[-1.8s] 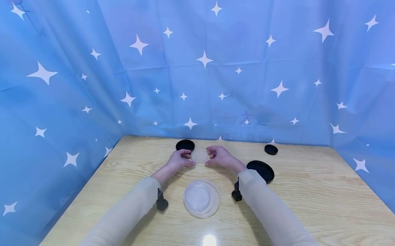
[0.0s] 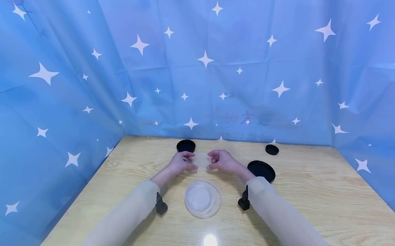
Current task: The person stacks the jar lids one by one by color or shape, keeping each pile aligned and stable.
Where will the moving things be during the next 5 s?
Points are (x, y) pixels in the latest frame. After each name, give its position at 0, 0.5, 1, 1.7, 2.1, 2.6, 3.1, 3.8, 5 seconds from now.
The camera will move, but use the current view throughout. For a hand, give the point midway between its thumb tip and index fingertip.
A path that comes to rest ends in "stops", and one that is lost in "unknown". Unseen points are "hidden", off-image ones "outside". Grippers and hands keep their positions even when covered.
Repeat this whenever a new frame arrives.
small translucent lid: (202, 161) (200, 163) (199, 175) (198, 192) stops
left hand: (201, 161) (199, 164) (197, 177) (197, 194) (197, 195) (196, 194) (205, 178) (253, 168) (258, 168)
right hand: (212, 161) (211, 163) (211, 175) (210, 191) (210, 193) (209, 192) (217, 177) (266, 166) (281, 170)

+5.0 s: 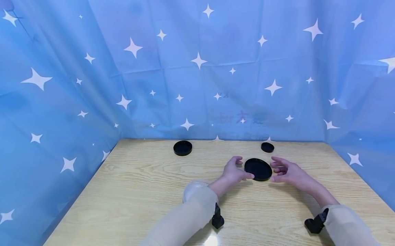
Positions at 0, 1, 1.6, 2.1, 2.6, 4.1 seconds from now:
large black lid: (258, 169) (260, 172) (260, 173) (258, 176) (254, 183) (253, 200)
left hand: (253, 166) (256, 171) (256, 173) (254, 176) (250, 184) (249, 198)
right hand: (276, 167) (272, 172) (272, 172) (270, 176) (268, 184) (267, 195)

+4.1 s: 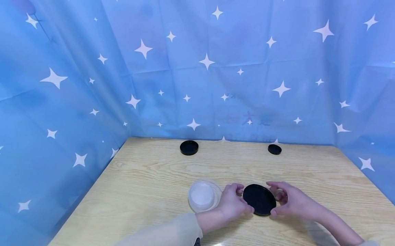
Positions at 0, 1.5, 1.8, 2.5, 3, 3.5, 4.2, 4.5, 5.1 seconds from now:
left hand: (255, 199) (180, 142) (182, 142) (183, 144) (184, 145) (184, 146) (186, 147) (187, 148) (189, 151)
right hand: (274, 197) (211, 142) (207, 144) (203, 147) stops

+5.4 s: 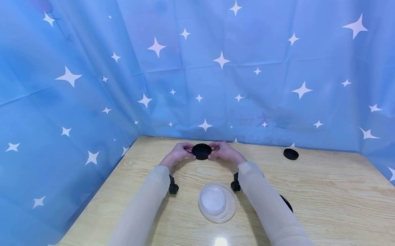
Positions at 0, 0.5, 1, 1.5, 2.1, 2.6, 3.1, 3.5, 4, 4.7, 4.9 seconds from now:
medium black lid: (201, 152) (203, 152) (212, 150) (235, 163) (262, 185) (275, 203) (275, 207) stops
left hand: (200, 152) (201, 152) (209, 151) (231, 164) (257, 187) (273, 205) (273, 208) (276, 194) (289, 158) (286, 152) (287, 152)
right hand: (213, 151) (215, 150) (224, 149) (249, 163) (278, 186) (293, 205) (292, 209) (296, 200) (310, 163) (306, 156) (304, 155)

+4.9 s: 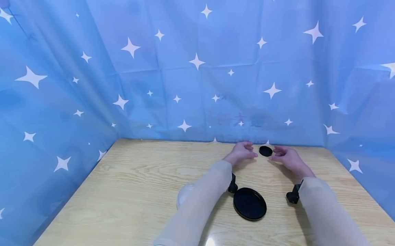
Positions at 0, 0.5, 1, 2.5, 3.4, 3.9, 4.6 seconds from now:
small black lid: (266, 151) (265, 151) (261, 153) (260, 153) (261, 182) (253, 198) (245, 203)
left hand: (261, 149) (261, 150) (262, 153) (262, 153) (261, 182) (255, 198) (247, 203)
right hand: (277, 151) (274, 152) (270, 153) (269, 153) (270, 183) (263, 198) (254, 204)

